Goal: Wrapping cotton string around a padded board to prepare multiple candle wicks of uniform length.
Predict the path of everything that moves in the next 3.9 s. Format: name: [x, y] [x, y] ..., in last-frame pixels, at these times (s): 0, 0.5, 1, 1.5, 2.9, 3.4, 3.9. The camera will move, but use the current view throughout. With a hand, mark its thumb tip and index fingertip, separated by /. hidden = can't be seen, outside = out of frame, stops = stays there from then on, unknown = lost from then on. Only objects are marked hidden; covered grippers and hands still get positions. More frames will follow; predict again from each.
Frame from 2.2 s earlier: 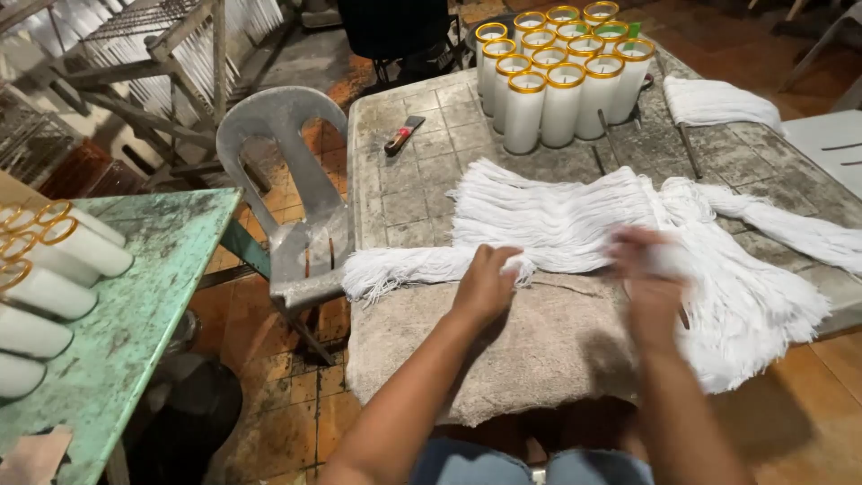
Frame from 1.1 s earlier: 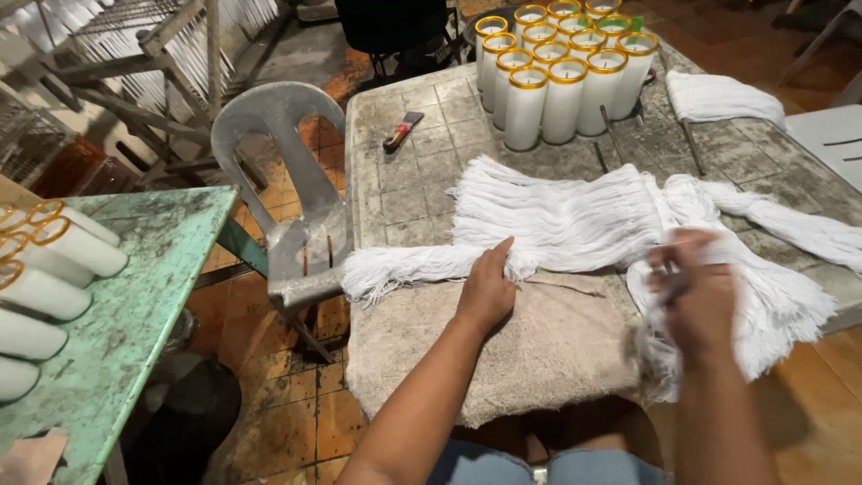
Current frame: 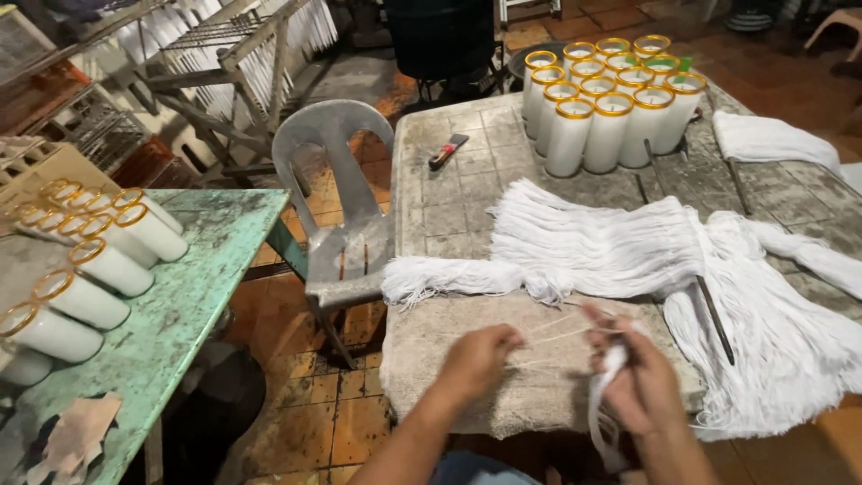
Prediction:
small bunch of looped white wicks: [602, 388] [627, 381] [623, 384] [606, 389] [601, 379] [561, 401] [602, 385]
single white cotton string: [550, 337] [526, 335] [539, 333] [524, 337] [468, 360] stops
left hand: [517, 338]/[526, 349] [407, 326]/[412, 331] [449, 328]/[446, 332] [425, 350]/[425, 352] [551, 378]/[547, 378] [566, 406]/[559, 404] [560, 391]/[554, 392]
right hand: [620, 321]/[608, 318] [670, 330]/[666, 338] [672, 330]/[668, 334] [645, 333]/[645, 339] [558, 377]/[558, 379] [544, 392]/[531, 376] [566, 381]/[563, 388]

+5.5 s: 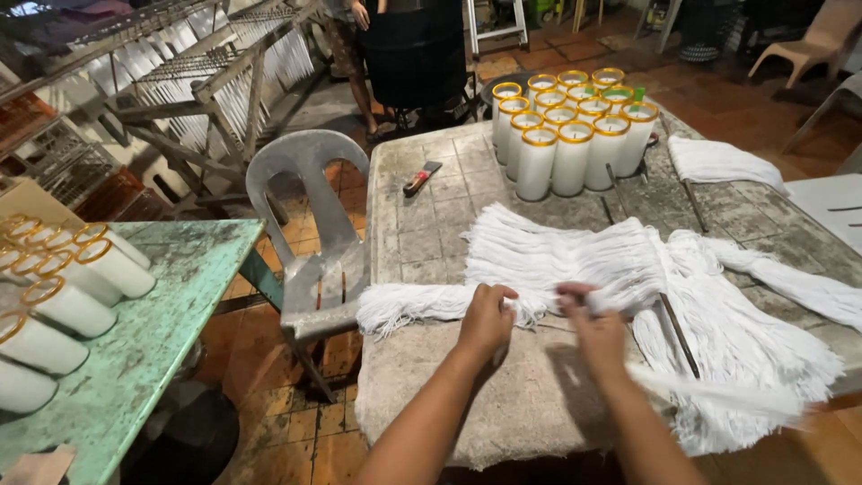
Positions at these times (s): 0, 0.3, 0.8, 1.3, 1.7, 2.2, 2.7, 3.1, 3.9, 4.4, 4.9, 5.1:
small bunch of looped white wicks: [673, 387] [623, 376] [635, 383] [727, 347] [614, 432] [622, 423] [582, 436] [607, 411] [605, 414] [604, 414] [681, 419] [627, 384]
single white cotton string: hidden hidden hidden hidden [562, 369] [509, 374] [542, 381] [523, 382] [542, 366] [532, 368] [536, 352] [468, 380]
left hand: [510, 309]/[513, 298] [511, 311]/[509, 308] [507, 300]/[508, 295] [515, 299]/[517, 289] [513, 375]/[520, 388] [419, 372]/[425, 369] [511, 386]/[516, 398] [398, 361]/[399, 377] [449, 416]/[449, 418] [450, 355]/[446, 357] [401, 353]/[396, 350] [389, 365]/[405, 357]
right hand: [564, 302]/[563, 289] [531, 312]/[529, 292] [538, 313]/[539, 322] [689, 340]/[684, 340] [607, 369]/[608, 383] [614, 373]/[599, 377] [592, 374]/[587, 378] [642, 353]/[641, 360] [640, 354]/[640, 355] [638, 354]/[636, 356] [691, 364]/[691, 368] [587, 387]/[597, 373]

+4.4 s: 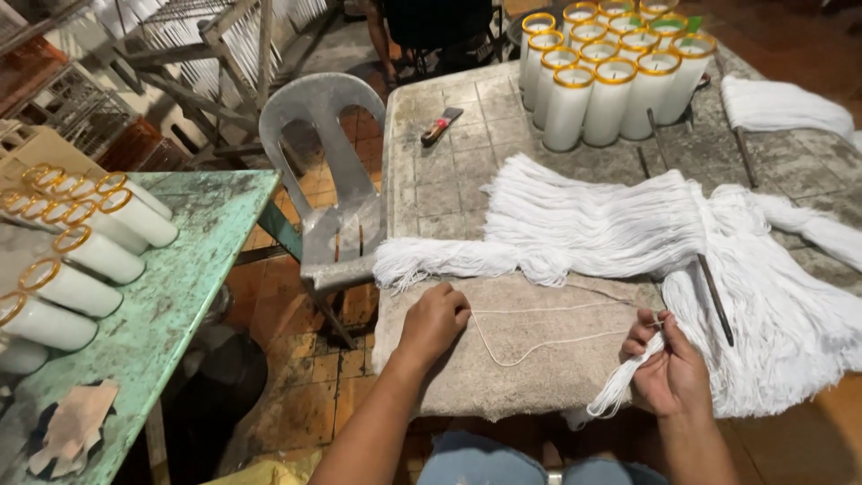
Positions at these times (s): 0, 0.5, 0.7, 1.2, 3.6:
small bunch of looped white wicks: [625, 375] [709, 384] [654, 346] [600, 366] [673, 265]
single white cotton string: [552, 326] [558, 311] [486, 336] [455, 332] hidden
left hand: [468, 310]/[464, 312] [418, 307]/[413, 305] [407, 320]/[422, 312] [546, 360]/[546, 354] [531, 271]/[536, 262]
right hand: [667, 316]/[664, 318] [727, 329]/[727, 332] [611, 348]/[622, 335] [554, 358]/[558, 357] [625, 260]/[629, 258]

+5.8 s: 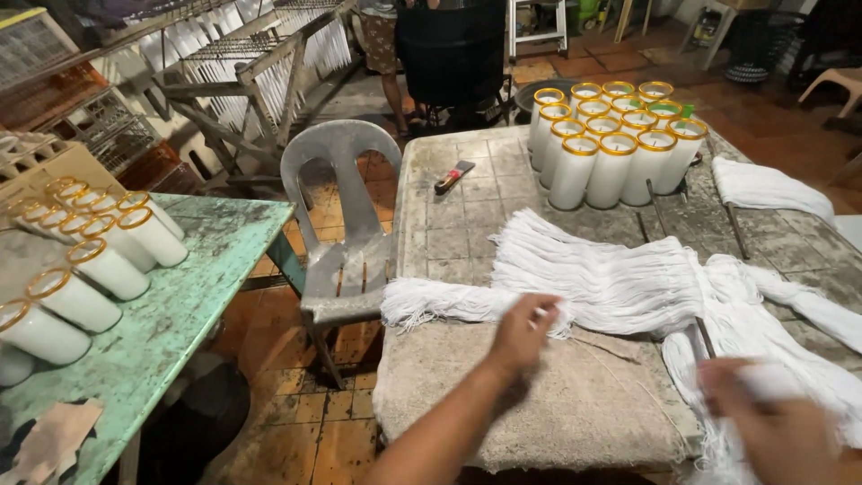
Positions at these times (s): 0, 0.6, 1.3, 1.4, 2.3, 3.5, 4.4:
small bunch of looped white wicks: [761, 387] [654, 451] [650, 447] [651, 451] [665, 446] [599, 406] [579, 435]
single white cotton string: hidden [549, 371] [538, 375] [539, 374] [547, 366] [476, 367] [463, 370]
left hand: [556, 313]/[563, 303] [458, 355]/[465, 374] [431, 359]/[428, 357] [430, 356]/[428, 357] [430, 355]/[426, 354] [559, 406]/[555, 399] [558, 392]/[555, 389]
right hand: [708, 367]/[704, 414] [650, 373]/[649, 381] [648, 367]/[658, 398] [654, 371]/[658, 387] [685, 375]/[679, 385] [573, 399]/[556, 404] [568, 391]/[571, 388]

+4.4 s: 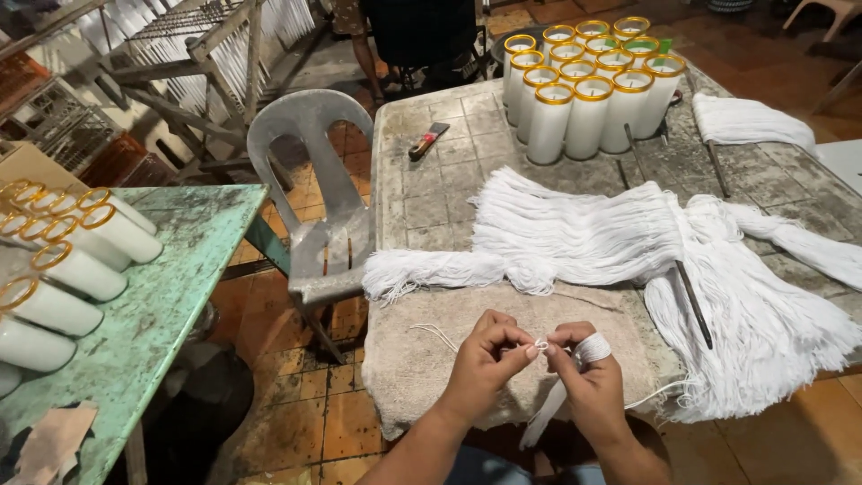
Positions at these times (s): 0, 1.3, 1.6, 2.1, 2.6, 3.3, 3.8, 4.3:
small bunch of looped white wicks: [560, 388] [667, 347] [629, 339] [628, 340] [642, 379] [609, 366] stops
single white cotton string: hidden hidden hidden [279, 302] [425, 328] [531, 375] [526, 380] [529, 346]
left hand: [537, 349]/[534, 346] [521, 281]/[522, 275] [524, 286]/[521, 284] [111, 255]/[115, 269] [547, 325]/[549, 319] [413, 351]/[415, 353] [418, 384]/[417, 389] [440, 312]/[437, 315]
right hand: [548, 346]/[550, 343] [567, 271]/[601, 227] [538, 303]/[546, 241] [536, 304]/[542, 245] [529, 345]/[530, 316] [646, 311]/[650, 312] stops

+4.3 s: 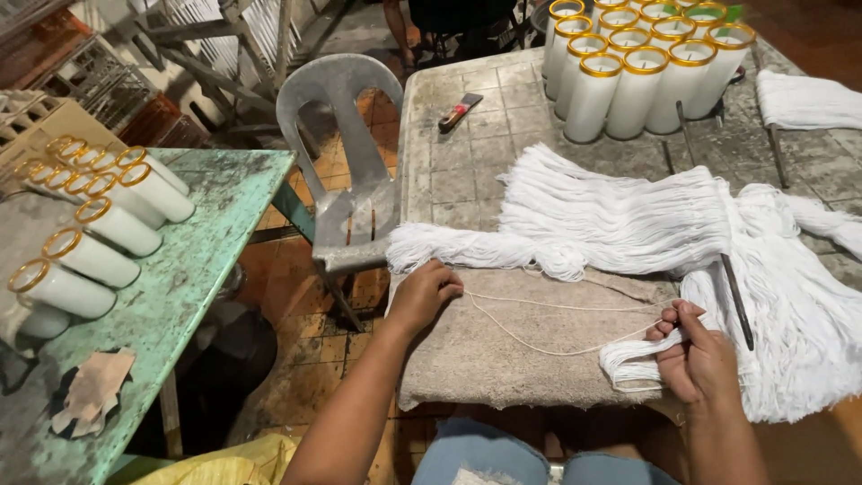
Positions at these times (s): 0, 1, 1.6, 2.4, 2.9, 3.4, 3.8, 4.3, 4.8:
small bunch of looped white wicks: [630, 356] [674, 377] [669, 377] [675, 374] [671, 373] [710, 341] [653, 342] [660, 345] [602, 347]
single white cotton string: [552, 329] [499, 304] [490, 296] [484, 297] [486, 298] hidden hidden hidden hidden
single white cotton string: hidden hidden hidden hidden hidden hidden hidden [500, 272] [535, 318]
left hand: [463, 288]/[460, 290] [575, 340]/[586, 322] [567, 338]/[563, 336] [564, 332]/[562, 329] [579, 333]/[577, 336] [542, 280]/[538, 274] [442, 226]/[452, 224] [442, 287]/[441, 286] [498, 293]/[503, 291]
right hand: [677, 307]/[679, 306] [570, 347]/[579, 350] [563, 338]/[560, 340] [575, 333]/[577, 334] [577, 378]/[584, 348] [618, 265]/[613, 256] [535, 296]/[552, 228] [569, 278]/[567, 250] [584, 328]/[584, 327]

